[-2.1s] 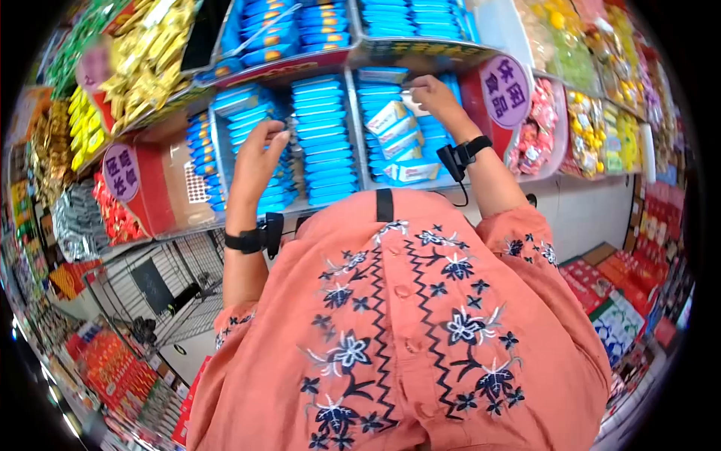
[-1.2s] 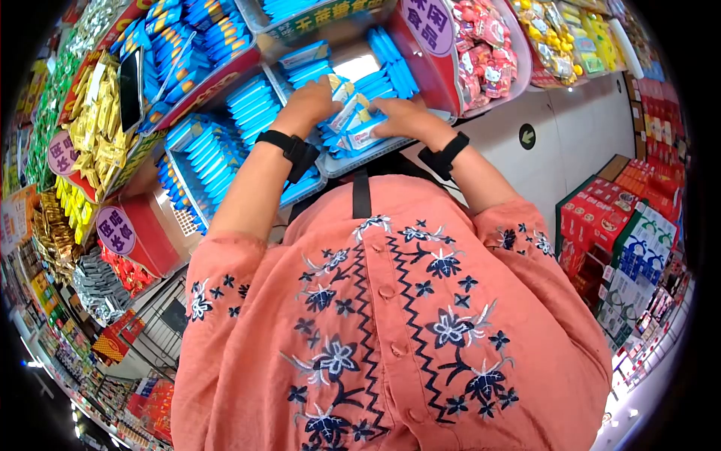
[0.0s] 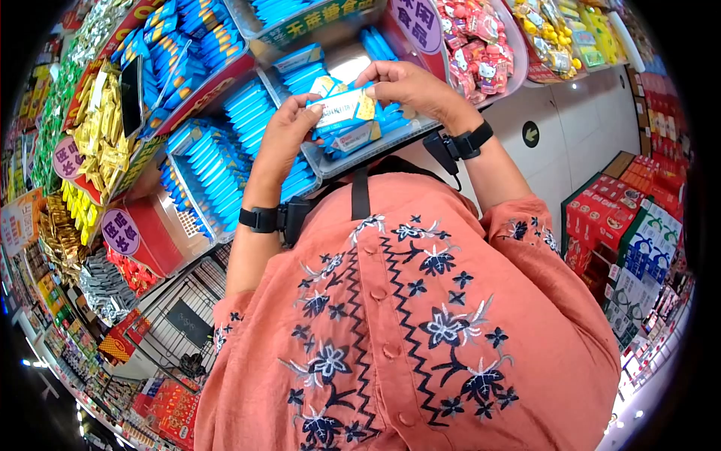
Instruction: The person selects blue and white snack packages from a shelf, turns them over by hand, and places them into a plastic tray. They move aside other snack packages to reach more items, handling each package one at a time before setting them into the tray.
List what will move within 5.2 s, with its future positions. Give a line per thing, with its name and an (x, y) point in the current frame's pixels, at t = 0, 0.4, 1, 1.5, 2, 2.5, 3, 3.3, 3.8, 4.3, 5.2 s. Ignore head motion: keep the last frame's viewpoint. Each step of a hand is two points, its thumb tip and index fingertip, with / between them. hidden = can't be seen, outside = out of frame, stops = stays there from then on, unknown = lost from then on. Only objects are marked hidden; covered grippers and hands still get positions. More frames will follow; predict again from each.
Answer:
blue and white snack packet: (342, 108) (328, 107) (267, 106) (261, 105) (258, 92) (266, 93) (243, 105) (239, 114) (240, 107) (245, 123) (250, 120)
blue and white snack packet: (338, 104) (338, 104) (338, 104) (330, 94) (315, 77) (301, 80) (251, 98) (244, 105) stops
blue and white snack packet: (323, 86) (323, 86) (323, 86) (323, 86) (323, 86) (323, 86) (323, 86) (323, 86) (323, 86) (323, 86) (315, 100)
left hand: (319, 106)/(322, 101) (297, 105)/(301, 100) (249, 116)/(249, 110) (241, 115)/(244, 110) (238, 100)/(241, 97) (243, 100)/(246, 95) (225, 113)/(229, 107) (221, 121)/(223, 119) (225, 117)/(208, 114) (238, 136)/(234, 131) (230, 138)/(228, 134)
right hand: (368, 93)/(357, 88) (352, 86)/(343, 82) (340, 93)/(345, 77) (337, 83)/(338, 81) (324, 54)/(323, 61) (303, 58)/(304, 66) (316, 51)/(326, 45) (311, 58)/(315, 51) (315, 48)/(322, 52) (297, 70)/(298, 67) (330, 85)/(338, 82)

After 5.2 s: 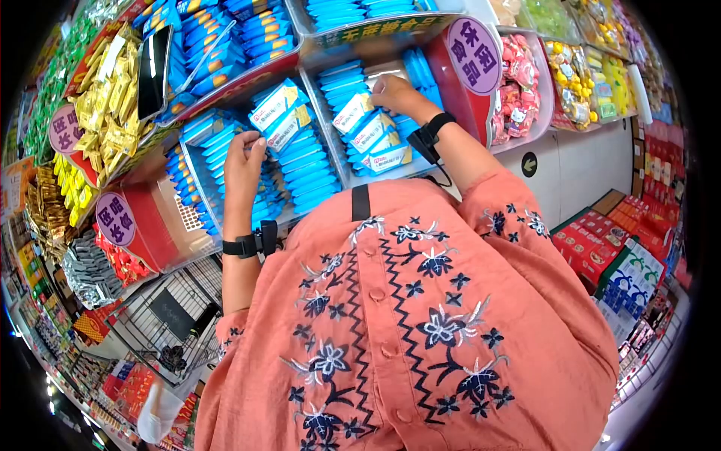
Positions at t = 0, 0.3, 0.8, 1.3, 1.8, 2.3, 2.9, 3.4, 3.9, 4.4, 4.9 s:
blue and white snack packet: (353, 113) (355, 112) (322, 113) (291, 140) stops
blue and white snack packet: (371, 132) (371, 132) (371, 132) (363, 130) (360, 119) (292, 146) (304, 152) stops
blue and white snack packet: (384, 143) (384, 143) (384, 143) (384, 143) (384, 143) (373, 148) (371, 149) (375, 147) (379, 142) (377, 129) (331, 119)
blue and white snack packet: (388, 159) (388, 159) (388, 159) (388, 159) (388, 159) (388, 159) (394, 161) (417, 128) (424, 116) (435, 102) (429, 105)
left hand: (263, 141)/(258, 134) (259, 139)/(253, 131) (309, 123)/(304, 111) (286, 150)/(276, 140) (296, 137)/(286, 121) (289, 153)/(279, 143) (300, 165)/(291, 151) (379, 152)/(368, 130) (388, 154)/(375, 138) (403, 124)/(390, 118) (347, 123)/(341, 114)
right hand: (370, 101)/(378, 99) (375, 102)/(381, 102) (350, 92)/(351, 96) (371, 122)/(378, 112) (369, 109)/(376, 105) (387, 136)/(387, 117) (407, 160)/(404, 148) (426, 128)/(426, 119) (440, 118)/(430, 109) (456, 103)/(440, 99) (455, 97)/(434, 88)

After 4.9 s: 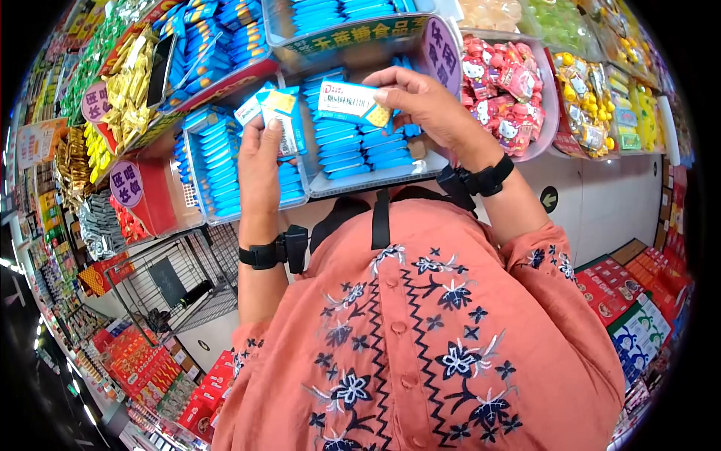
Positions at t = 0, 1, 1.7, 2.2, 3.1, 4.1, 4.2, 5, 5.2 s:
blue and white snack packet: (283, 120) (278, 168) (265, 178) (265, 177) (270, 180) (262, 191) stops
blue and white snack packet: (353, 104) (276, 159) (264, 167) (266, 167) (263, 170) hidden hidden hidden hidden
blue and white snack packet: hidden hidden hidden hidden (376, 104) (297, 138) (289, 154) (267, 158) (266, 160)
left hand: (275, 122)/(279, 114) (268, 167)/(269, 158) (262, 180)/(255, 173) (265, 186)/(254, 170) (260, 185)/(249, 169) (257, 149)/(261, 136) (263, 155)/(265, 141) (257, 178)/(239, 162) (272, 191)/(240, 160)
right hand: (379, 94)/(367, 88) (288, 142)/(281, 142) (332, 88)/(331, 67) (333, 95)/(332, 75) (380, 95)/(376, 93) (294, 134)/(301, 135) (285, 148)/(291, 148) (380, 138)/(374, 115) (387, 147)/(374, 119)

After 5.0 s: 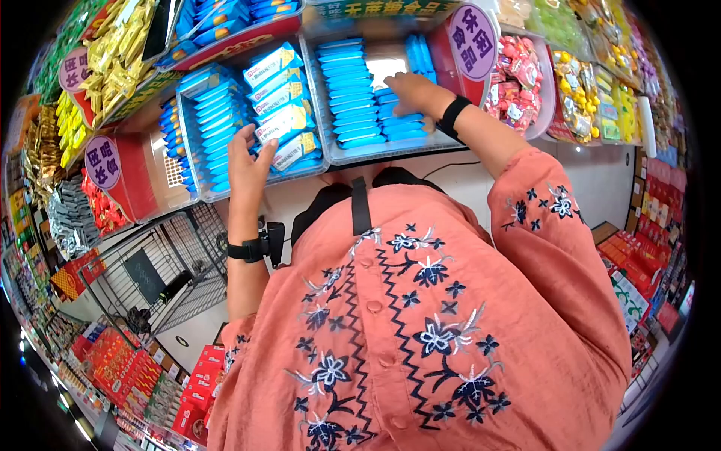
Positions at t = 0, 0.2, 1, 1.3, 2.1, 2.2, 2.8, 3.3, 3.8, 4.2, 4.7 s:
blue and white snack packet: (295, 151) (291, 151) (290, 110) (292, 118) (288, 120) (288, 120) hidden hidden hidden hidden hidden
blue and white snack packet: (283, 123) (285, 123) (281, 91) (284, 99) stops
small stack of blue and white snack packets: (397, 109) (397, 109) (396, 108) (395, 107) (397, 105) (397, 92) (369, 105) (325, 137) (275, 155) (286, 146) (287, 144)
left hand: (274, 142)/(250, 126) (292, 158)/(258, 120) (283, 122)/(262, 85) (283, 125)/(260, 87) (281, 143)/(254, 119) (281, 141)/(254, 118) (302, 127)/(286, 103) (287, 160)/(275, 133) (283, 178)/(250, 153) (284, 170)/(253, 146) (275, 168)/(246, 150)
right hand: (397, 109)/(392, 87) (402, 119)/(392, 91) (403, 118)/(387, 89) (404, 117)/(382, 86) (408, 115)/(387, 81) (408, 105)/(398, 73) (375, 105)/(366, 78) (330, 155)/(317, 107) (289, 170)/(260, 137) (320, 101)/(312, 75) (364, 71)/(356, 47)

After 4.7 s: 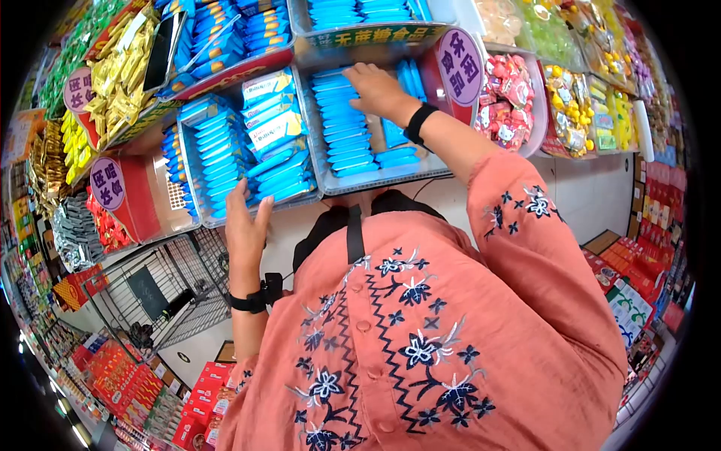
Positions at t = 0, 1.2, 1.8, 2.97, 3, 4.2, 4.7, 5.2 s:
thick stack of blue and white snack packets: (335, 87) (339, 87) (344, 86) (373, 83) (373, 83) (380, 79) (348, 116) (325, 144)
left hand: (270, 199)/(243, 181) (270, 204)/(251, 189) (265, 204)/(247, 190) (265, 211)/(250, 198) (266, 211)/(250, 199) (258, 215)/(245, 202) (289, 149)/(272, 116) (317, 170)/(297, 113)
right hand: (356, 100)/(347, 76) (348, 103)/(344, 77) (354, 102)/(352, 75) (382, 102)/(375, 69) (384, 102)/(377, 69) (387, 99)/(389, 67) (359, 116)/(340, 113) (332, 155)/(321, 131)

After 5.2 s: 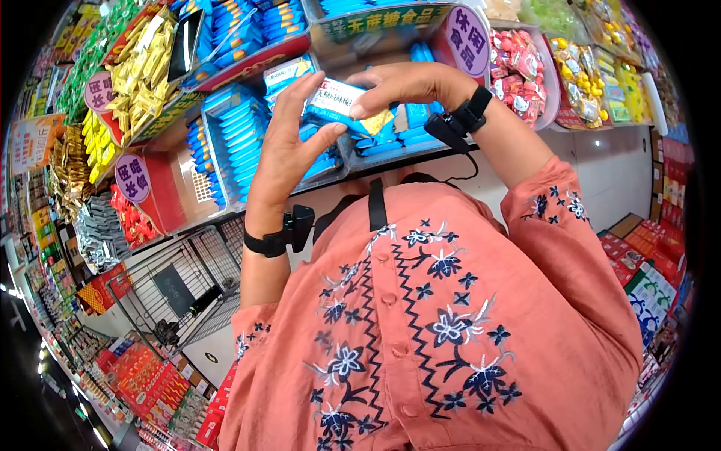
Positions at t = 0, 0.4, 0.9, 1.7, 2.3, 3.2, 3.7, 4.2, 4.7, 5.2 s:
thick stack of blue and white snack packets: (348, 108) (338, 108) (306, 105) (286, 108) (288, 118) (288, 113) (285, 116) (282, 106) (290, 112) (289, 115)
left hand: (343, 131)/(320, 80) (334, 130)/(306, 81) (307, 134)/(271, 80) (259, 108)/(262, 102) (264, 123)/(261, 113) (271, 101)/(271, 110) (258, 111)/(267, 119) (258, 103)/(269, 110) (296, 124)/(261, 117) (300, 130)/(255, 123)
right hand: (355, 115)/(343, 104) (342, 115)/(332, 101) (313, 117)/(309, 87) (284, 105)/(292, 76) (290, 102)/(294, 75) (290, 99)/(294, 81) (293, 91)/(297, 79) (285, 87)/(285, 72) (302, 76)/(311, 58) (371, 53)/(381, 45)

